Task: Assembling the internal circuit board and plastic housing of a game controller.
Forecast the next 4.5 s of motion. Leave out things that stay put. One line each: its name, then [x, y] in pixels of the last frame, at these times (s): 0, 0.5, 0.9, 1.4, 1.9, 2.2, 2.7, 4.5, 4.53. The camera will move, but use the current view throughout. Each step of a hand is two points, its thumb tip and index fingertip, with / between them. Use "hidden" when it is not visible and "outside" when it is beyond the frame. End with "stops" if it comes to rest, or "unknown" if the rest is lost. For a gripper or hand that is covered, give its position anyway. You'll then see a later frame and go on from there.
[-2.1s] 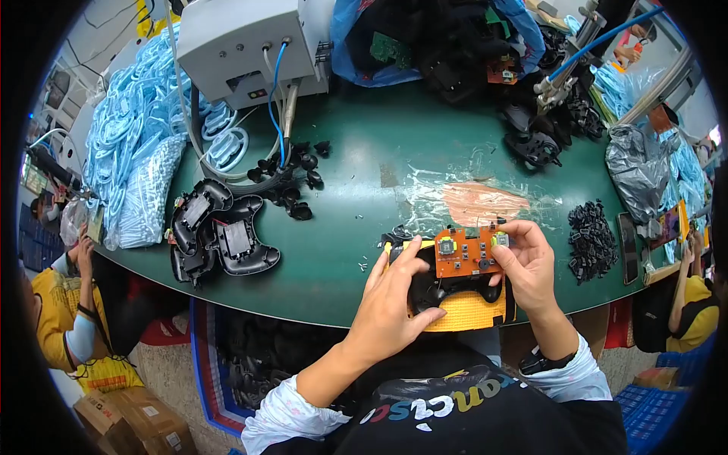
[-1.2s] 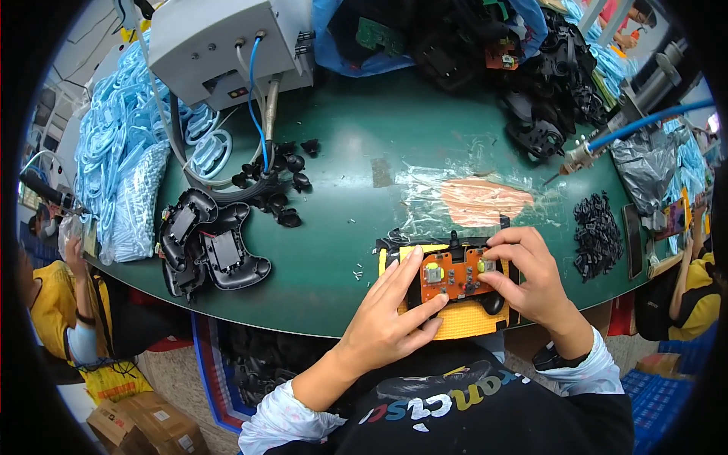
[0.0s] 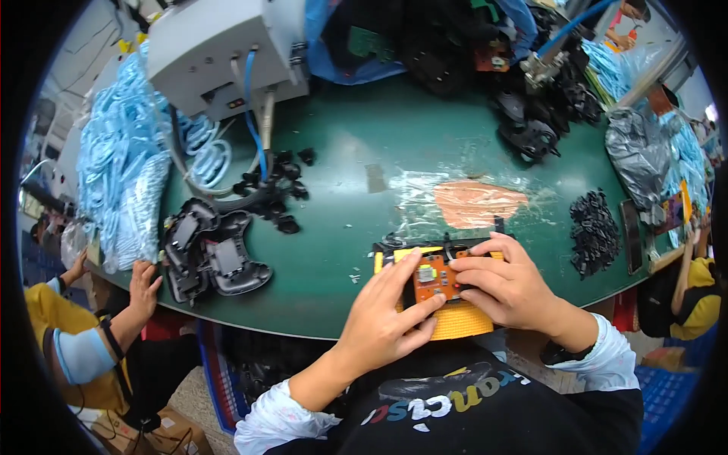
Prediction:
black controller back shell: [446, 297] [425, 307] [456, 300] stops
black thumbstick cap: hidden [275, 219] [305, 226] [313, 270] [358, 269] [416, 273] [426, 277] stops
black thumbstick cap: hidden hidden hidden [286, 168] [508, 232] [506, 259] [489, 263] [483, 261] [483, 261]
left hand: [426, 321]/[443, 297] [289, 234]/[288, 219] [299, 227]/[302, 216] [320, 273]/[318, 263] [359, 278]/[359, 256] [417, 284]/[415, 261] [427, 286]/[424, 270] [427, 290]/[431, 267] [427, 290]/[431, 267]
right hand: [469, 296]/[465, 279] [465, 294]/[463, 280] [520, 261]/[521, 250] [308, 186]/[301, 173] [518, 243]/[506, 230] [509, 264]/[506, 249] [490, 276]/[495, 267] [489, 281]/[488, 268] [489, 280]/[488, 268]

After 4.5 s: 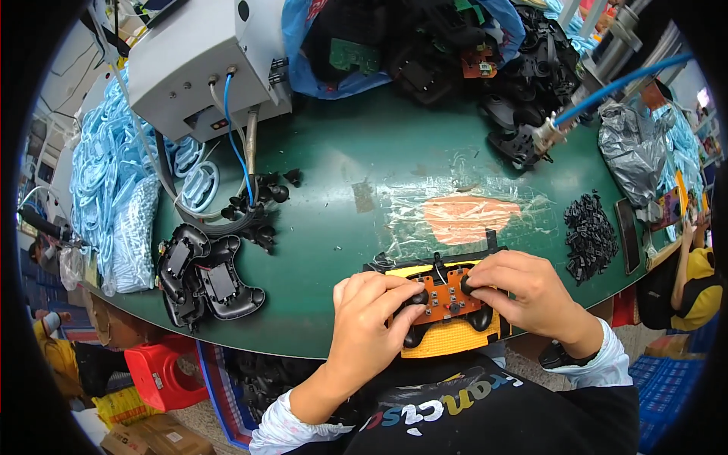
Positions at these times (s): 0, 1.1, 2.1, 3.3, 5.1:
orange circuit board: [444, 296] [445, 297] [458, 304] hidden hidden
black controller front shell: [513, 147] [513, 147] [542, 233] [450, 295] [449, 300]
left hand: [416, 309]/[418, 287] [417, 309]/[419, 287] [424, 310]/[410, 252] [393, 317]/[386, 303] [434, 326]/[420, 279]
right hand: [478, 296]/[476, 285] [479, 293]/[476, 282] [565, 242]/[558, 222] [477, 317]/[475, 273] [462, 330]/[461, 288]

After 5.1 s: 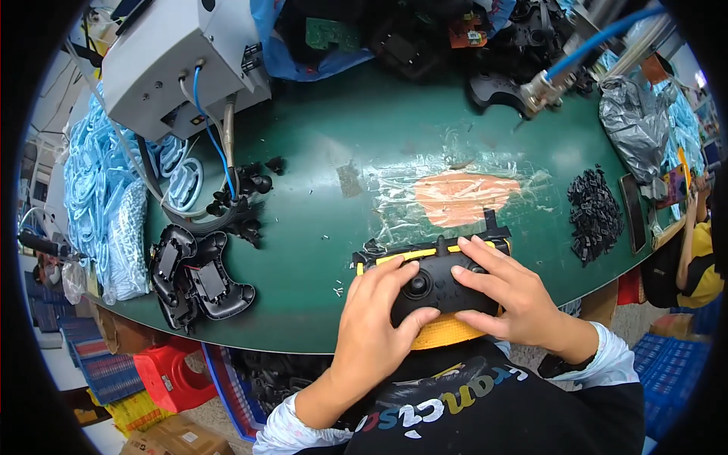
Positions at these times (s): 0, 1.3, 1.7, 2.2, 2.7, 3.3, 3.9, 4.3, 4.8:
black controller back shell: hidden [470, 301] [473, 310] [460, 303] [447, 295] [465, 328] [444, 315] [448, 306] [456, 293]
black controller front shell: [444, 286] [485, 241] [455, 277] [441, 285] [447, 284] [465, 337] [441, 329] [448, 321] hidden
left hand: [430, 314]/[411, 265] [441, 292]/[441, 281] [396, 292]/[386, 250] [424, 303]/[406, 257] [427, 313]/[409, 263] [451, 343]/[453, 316] [433, 346]/[419, 308] [417, 333]/[409, 306] [443, 339]/[459, 312]
right hand: [460, 317]/[456, 272] [520, 266]/[522, 219] [485, 301]/[494, 257] [466, 312]/[469, 269] [466, 324]/[468, 260] [465, 342]/[468, 319] [472, 319]/[453, 291] [469, 316]/[471, 290] [612, 200]/[625, 159]

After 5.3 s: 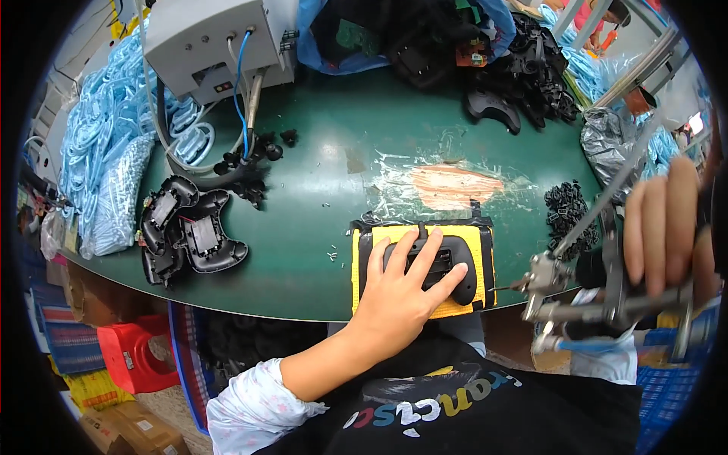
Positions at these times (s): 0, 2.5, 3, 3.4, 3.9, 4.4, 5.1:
hanging power screwdriver with blue hose: [612, 275] hidden hidden [562, 317] [496, 322] [622, 107] [555, 56]
left hand: [416, 294]/[461, 269] [434, 297]/[406, 238] [430, 287]/[405, 236] [428, 267]/[417, 237] [426, 264]/[417, 237] [424, 313]/[433, 252] [432, 303]/[430, 267]

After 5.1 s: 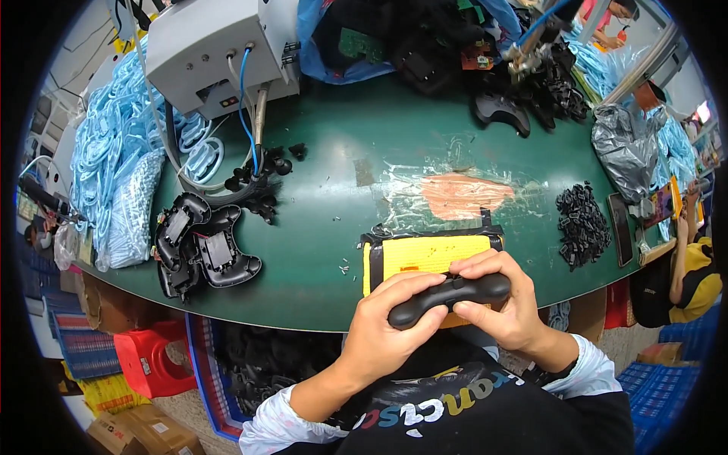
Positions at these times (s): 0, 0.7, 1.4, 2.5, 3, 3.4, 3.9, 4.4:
black controller back shell: [449, 289] [426, 308] hidden hidden hidden hidden hidden hidden
black controller front shell: [450, 301] [427, 324] hidden hidden hidden hidden hidden hidden
orange circuit board: [477, 58] [477, 58] [477, 58] [486, 55] [666, 151] [520, 289] [451, 275] [449, 290]
black controller back shell: hidden hidden hidden [459, 69] [631, 162] [456, 319] [438, 328] [461, 324]
left hand: [441, 315]/[439, 280] [416, 342]/[416, 300] [280, 401]/[279, 353] [329, 314]/[328, 294] [402, 304]/[406, 285] [419, 265]/[407, 223] [436, 273]/[432, 242] [443, 296]/[439, 262]
right hand: [455, 313]/[463, 276] [440, 342]/[441, 296] [475, 291]/[469, 261] [495, 65]/[492, 53] [663, 168]/[659, 147] [555, 295]/[538, 301] [494, 251]/[474, 237] [475, 286]/[481, 276]

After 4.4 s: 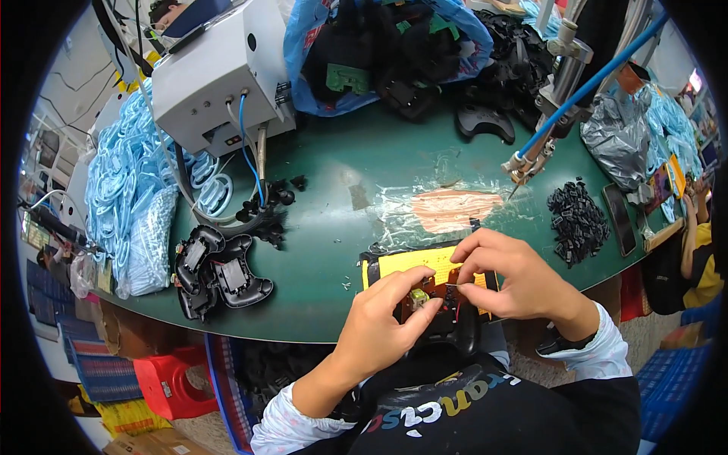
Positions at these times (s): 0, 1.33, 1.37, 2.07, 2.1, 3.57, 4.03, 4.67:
orange circuit board: [436, 296] [411, 288] [411, 288] [428, 292] [427, 292] [434, 290] [428, 261] [431, 280]
black controller back shell: [453, 328] [444, 313] [443, 312] [453, 311] [454, 310] [428, 329] [437, 311] [439, 312]
small black plastic button: hidden [546, 203] [545, 204] [484, 277] [476, 283] hidden hidden hidden
left hand: [434, 303]/[427, 271] [389, 293]/[394, 276] [390, 293]/[394, 276] [426, 299]/[422, 274] [427, 298]/[422, 273] [430, 294]/[439, 266] [428, 328]/[398, 267] [427, 331]/[406, 312]
right hand: [463, 291]/[468, 282] [550, 207]/[550, 203] [550, 207]/[550, 203] [491, 279]/[489, 270] [485, 284]/[482, 276] [447, 320]/[429, 256] [461, 252]/[453, 224] [464, 271]/[460, 248]

